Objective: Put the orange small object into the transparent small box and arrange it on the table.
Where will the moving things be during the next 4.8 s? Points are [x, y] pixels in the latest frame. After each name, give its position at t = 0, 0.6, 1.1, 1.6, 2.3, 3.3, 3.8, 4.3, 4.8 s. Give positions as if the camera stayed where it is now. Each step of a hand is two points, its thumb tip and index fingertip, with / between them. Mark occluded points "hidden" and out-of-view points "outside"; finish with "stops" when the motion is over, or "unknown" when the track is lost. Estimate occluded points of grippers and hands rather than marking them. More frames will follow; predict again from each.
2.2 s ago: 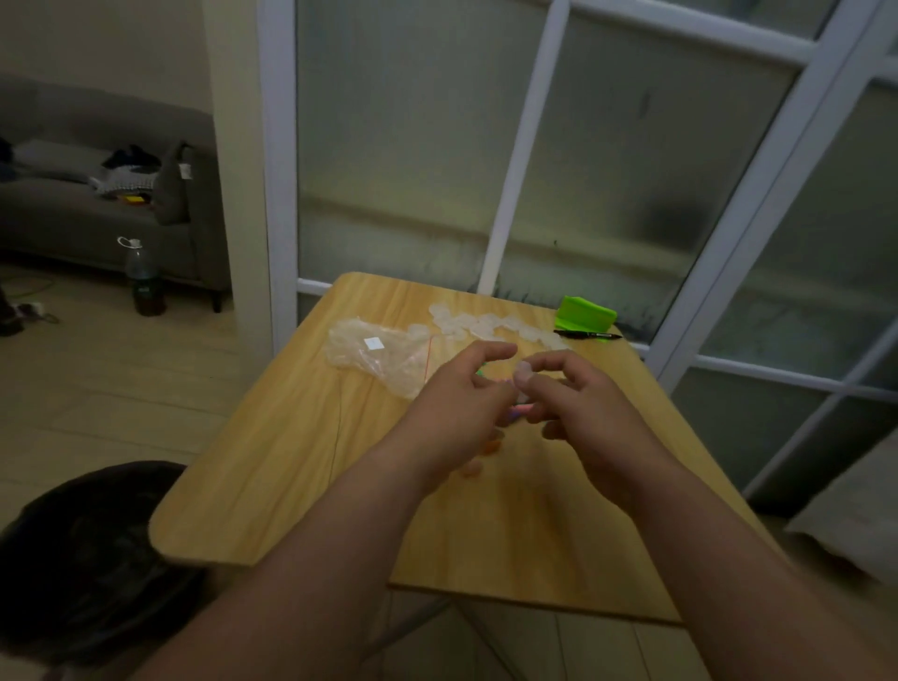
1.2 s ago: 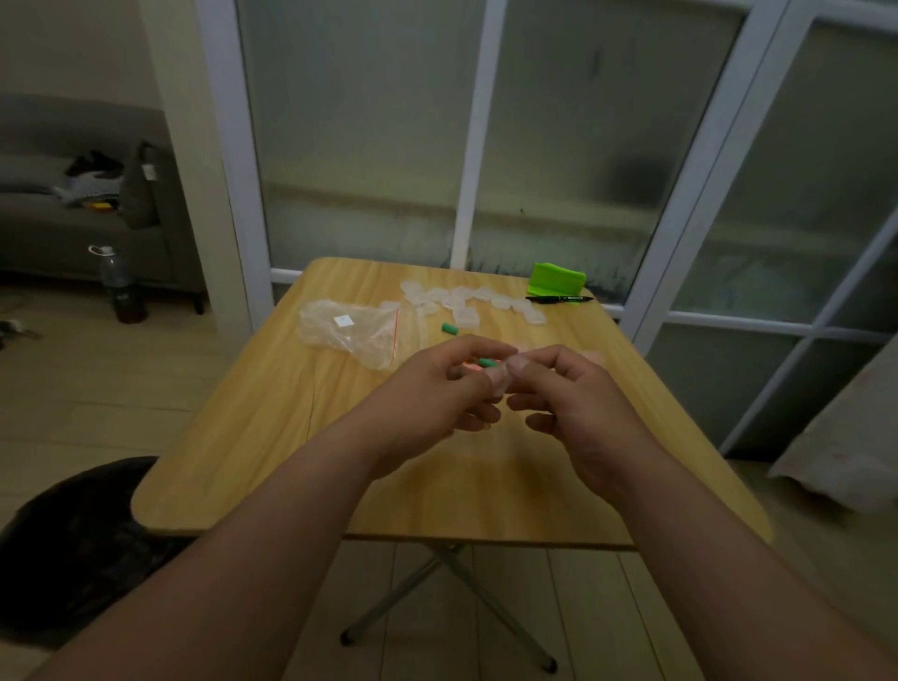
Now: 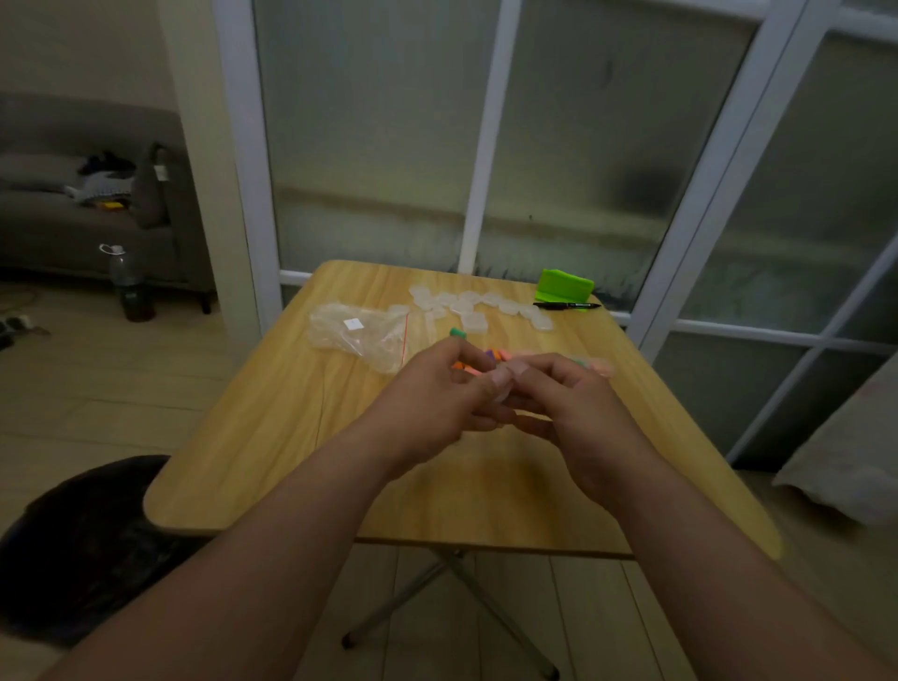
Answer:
small transparent hinged box: [504, 379] [500, 379] [500, 380] [488, 368] [404, 359] [424, 371] [432, 372] [411, 361] [403, 358]
orange earplug: [468, 413] [468, 413] [468, 413] [468, 413] [468, 413] [474, 373] [430, 384] [410, 375] [400, 369]
left hand: [506, 371]/[498, 372] [507, 366]/[514, 356] [502, 370]/[505, 361] [461, 334]/[477, 344] [411, 332]/[425, 342] [416, 337]/[447, 355] [419, 338]/[456, 356] [399, 323]/[428, 340] [387, 322]/[416, 342]
right hand: [516, 366]/[503, 371] [507, 371]/[495, 382] [505, 378]/[484, 386] [506, 362]/[493, 355] [538, 334]/[522, 340] [483, 374]/[483, 371] [438, 382]/[440, 377] [474, 348]/[471, 337] [457, 358]/[450, 357]

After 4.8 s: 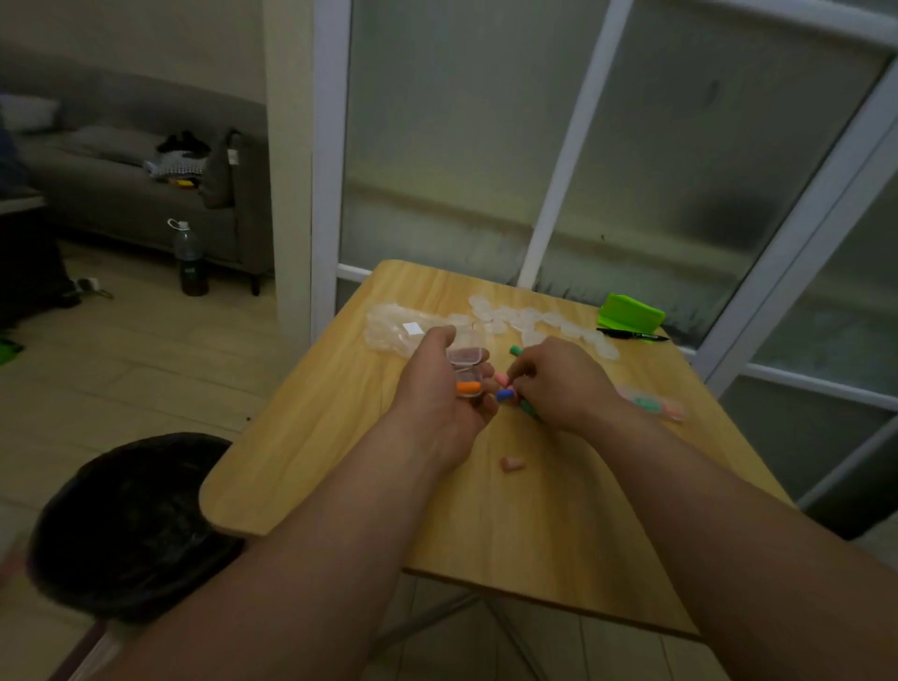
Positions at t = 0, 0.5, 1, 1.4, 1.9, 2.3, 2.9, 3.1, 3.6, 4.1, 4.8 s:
small transparent hinged box: [470, 375] [503, 389] [520, 401] [529, 402] [510, 407] [546, 416] [568, 420] [599, 423] [662, 430] [652, 424] [656, 426]
orange earplug: [469, 388] [507, 407] [522, 421] [532, 423] [515, 417] hidden hidden hidden hidden hidden hidden
orange earplug: [526, 381] [531, 374] [519, 406] [525, 409] [510, 407] hidden hidden hidden hidden hidden hidden
left hand: [457, 334]/[486, 360] [497, 350]/[533, 373] [516, 361]/[553, 384] [525, 363]/[561, 388] [511, 345]/[551, 383] [550, 414]/[574, 406] [568, 423]/[587, 404] [598, 416]/[610, 405] [577, 368]/[582, 369] [541, 343]/[547, 346] [493, 293]/[515, 307]
right hand: [519, 379]/[510, 376] [544, 376]/[545, 371] [533, 406]/[534, 402] [567, 395]/[557, 370] [516, 423]/[515, 399] [535, 420]/[560, 346] [559, 430]/[564, 391] [591, 420]/[593, 395] [665, 431]/[672, 420] [657, 416]/[669, 407] [612, 353]/[611, 336]

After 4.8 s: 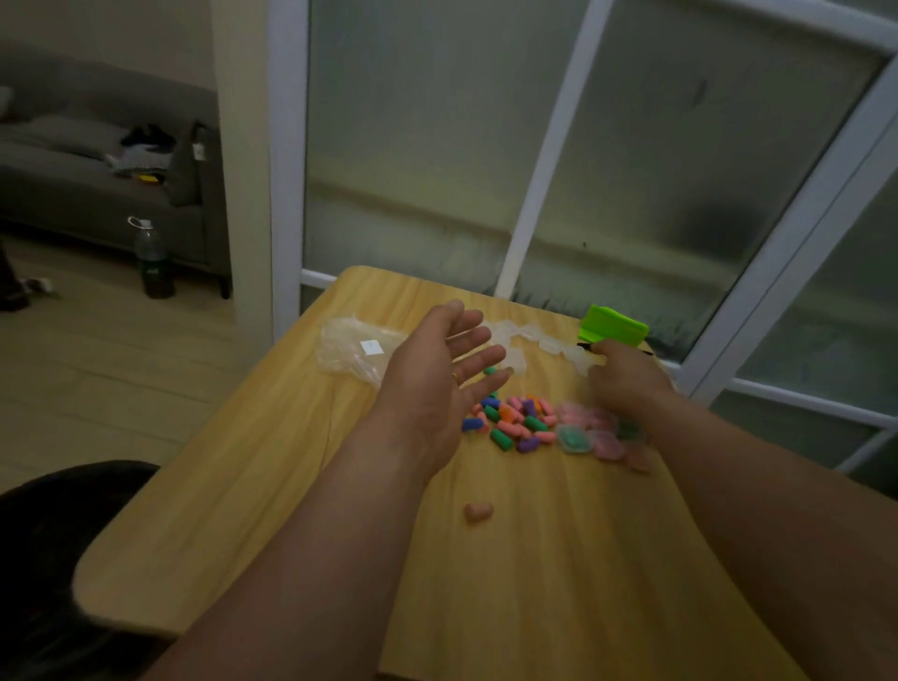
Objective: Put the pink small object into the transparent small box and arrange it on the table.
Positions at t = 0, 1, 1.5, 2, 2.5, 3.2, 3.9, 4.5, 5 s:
small transparent hinged box: [586, 365] [535, 393] [534, 438] [553, 450] [560, 458] [556, 462] [539, 439] [490, 426] [446, 398]
left hand: [457, 310]/[483, 324] [543, 384]/[562, 423] [534, 429]/[548, 439] [552, 448]/[558, 428] [568, 460]/[577, 434] [558, 459]/[567, 451] [519, 423]/[536, 417] [499, 381]/[528, 416] [440, 358]/[481, 377]
right hand: [593, 370]/[592, 351] [544, 397]/[546, 379] [552, 428]/[552, 400] [551, 429]/[543, 434] [558, 436]/[553, 443] [551, 439]/[547, 446] [571, 419]/[558, 425] [553, 377]/[530, 381] [531, 430]/[529, 409]

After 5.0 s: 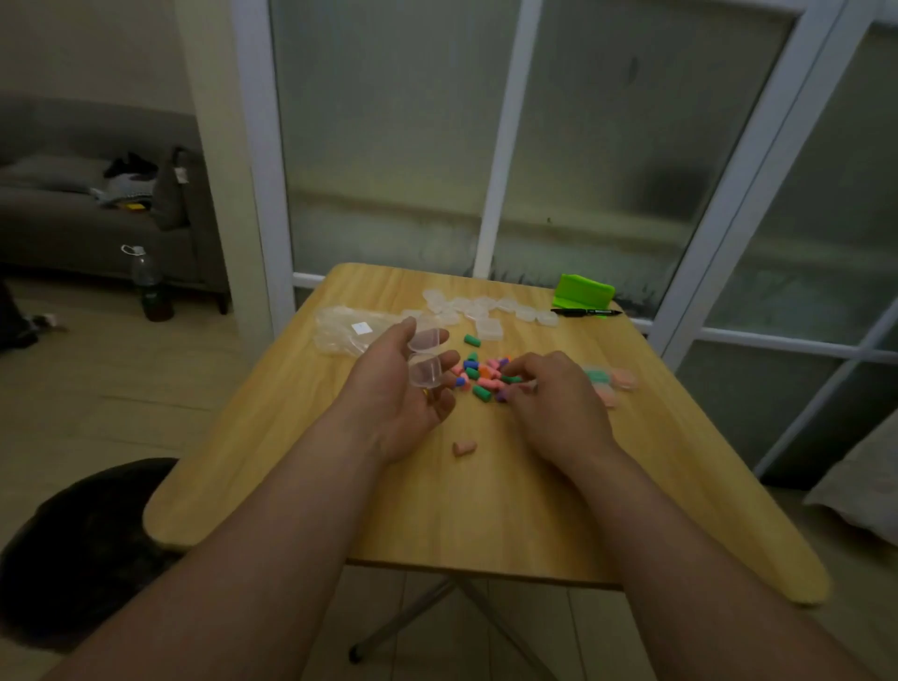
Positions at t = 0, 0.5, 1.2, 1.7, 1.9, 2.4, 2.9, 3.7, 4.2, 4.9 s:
small transparent hinged box: [425, 358] [427, 358] [459, 372] [448, 371] [441, 367] [426, 366] [430, 369] [443, 372] [446, 374] [451, 377]
pink earplug: hidden hidden [460, 374] [446, 388] [443, 386] [428, 384] [432, 387] [444, 390] [445, 394] [452, 393]
pink earplug: hidden hidden hidden hidden hidden hidden hidden [481, 350] [445, 381] [452, 383]
left hand: [417, 326]/[455, 339] [419, 324]/[457, 338] [450, 343]/[496, 358] [435, 343]/[485, 361] [425, 341]/[469, 349] [411, 339]/[453, 349] [416, 339]/[457, 350] [431, 342]/[472, 359] [438, 342]/[479, 361] [437, 335]/[491, 370]
right hand: [506, 382]/[504, 366] [495, 381]/[493, 379] [471, 372]/[471, 353] [449, 391]/[449, 382] [497, 352]/[489, 344] [501, 377]/[494, 376] [492, 380]/[495, 383] [484, 348]/[490, 356] [452, 379]/[453, 377] [477, 349]/[463, 346]

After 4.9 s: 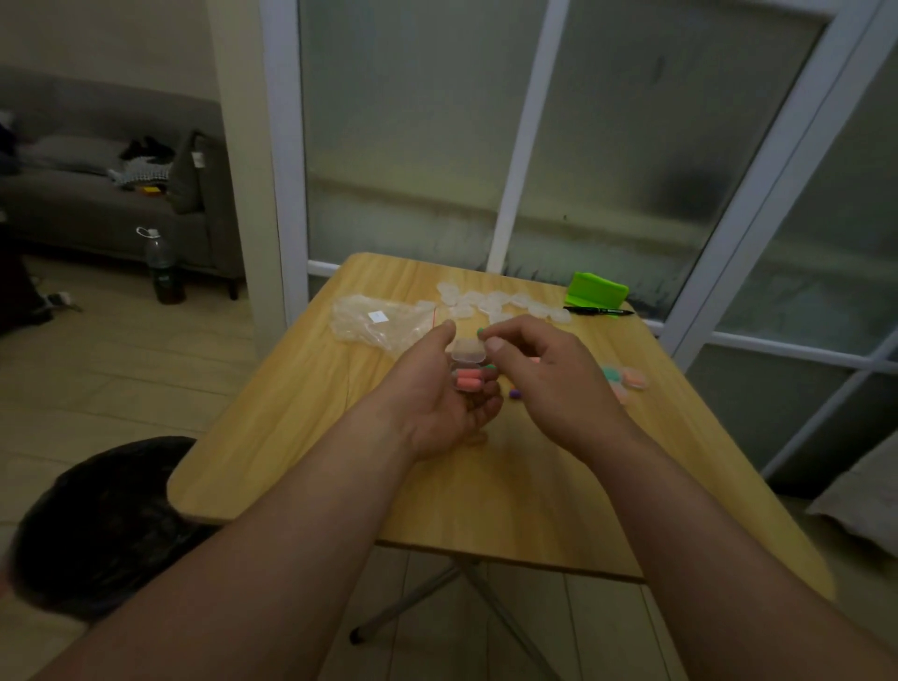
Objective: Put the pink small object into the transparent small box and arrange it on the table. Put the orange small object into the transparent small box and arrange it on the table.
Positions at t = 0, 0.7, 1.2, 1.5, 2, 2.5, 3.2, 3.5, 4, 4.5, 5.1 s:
small transparent hinged box: [469, 368] [502, 374] [556, 384] [604, 401] [650, 396] [640, 394] hidden hidden hidden [642, 398] [642, 398]
small transparent hinged box: [462, 312] [462, 312] [462, 312] [462, 312] [462, 312] [462, 312] [462, 312] [469, 305] [483, 293] [499, 354] [520, 380]
left hand: [457, 326]/[508, 363] [497, 378]/[502, 353] [547, 382]/[551, 370] [595, 400]/[610, 392] [551, 358]/[552, 344] [485, 315]/[491, 306] [377, 267]/[398, 266] [375, 271]/[400, 274] [405, 283]/[417, 281] [494, 339]/[511, 343] [527, 369]/[532, 358]
right hand: [496, 341]/[483, 338] [486, 383]/[508, 333] [548, 389]/[557, 377] [592, 398]/[596, 387] [650, 396]/[658, 395] [640, 379]/[652, 370] [483, 305]/[474, 295] [471, 307]/[457, 294] [477, 298]/[486, 286] [493, 354]/[499, 324] [523, 361]/[519, 373]

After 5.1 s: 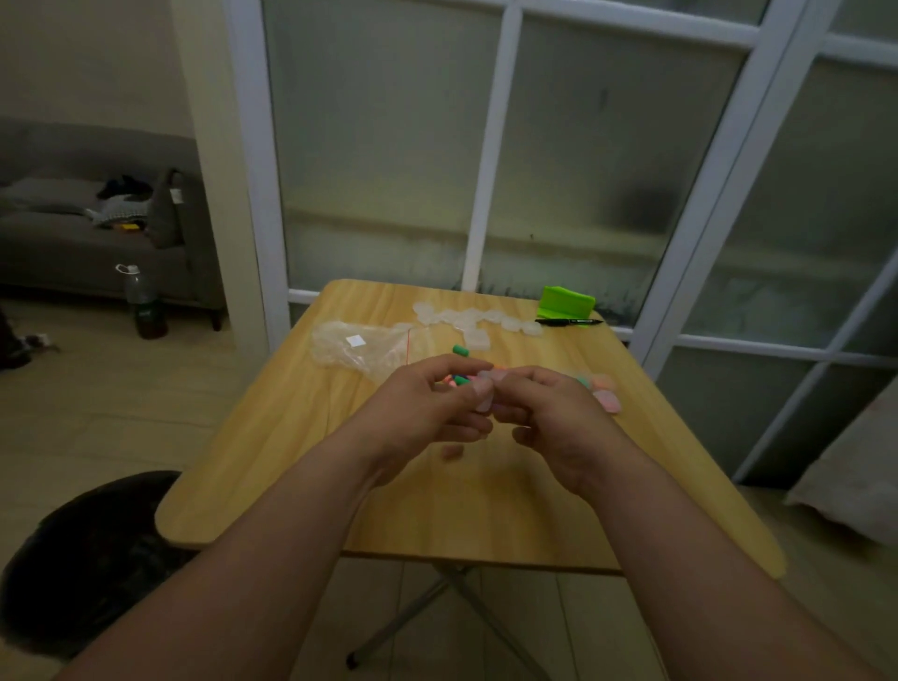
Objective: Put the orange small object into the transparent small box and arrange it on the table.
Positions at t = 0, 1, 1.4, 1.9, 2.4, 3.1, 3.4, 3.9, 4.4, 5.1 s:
small transparent hinged box: [485, 393] [478, 387] [478, 404] [420, 374] [417, 368] [430, 381] [441, 389] [439, 388] [439, 372] [438, 370]
orange earplug: [495, 396] [495, 396] [495, 396] [495, 396] [495, 396] [496, 373] [445, 389] [438, 402] [440, 385] [440, 381]
left hand: [491, 382]/[496, 372] [452, 387]/[469, 371] [488, 435]/[512, 408] [404, 341]/[449, 360] [402, 335]/[444, 355] [414, 347]/[458, 370] [428, 349]/[475, 375] [426, 349]/[473, 376] [421, 338]/[466, 363] [420, 336]/[463, 359]
right hand: [489, 375]/[486, 386] [503, 375]/[492, 381] [482, 367]/[471, 375] [541, 368]/[528, 367] [511, 389]/[497, 375] [508, 373]/[507, 366] [458, 386]/[457, 381] [447, 398]/[448, 386] [520, 359]/[505, 351] [506, 362]/[502, 360]

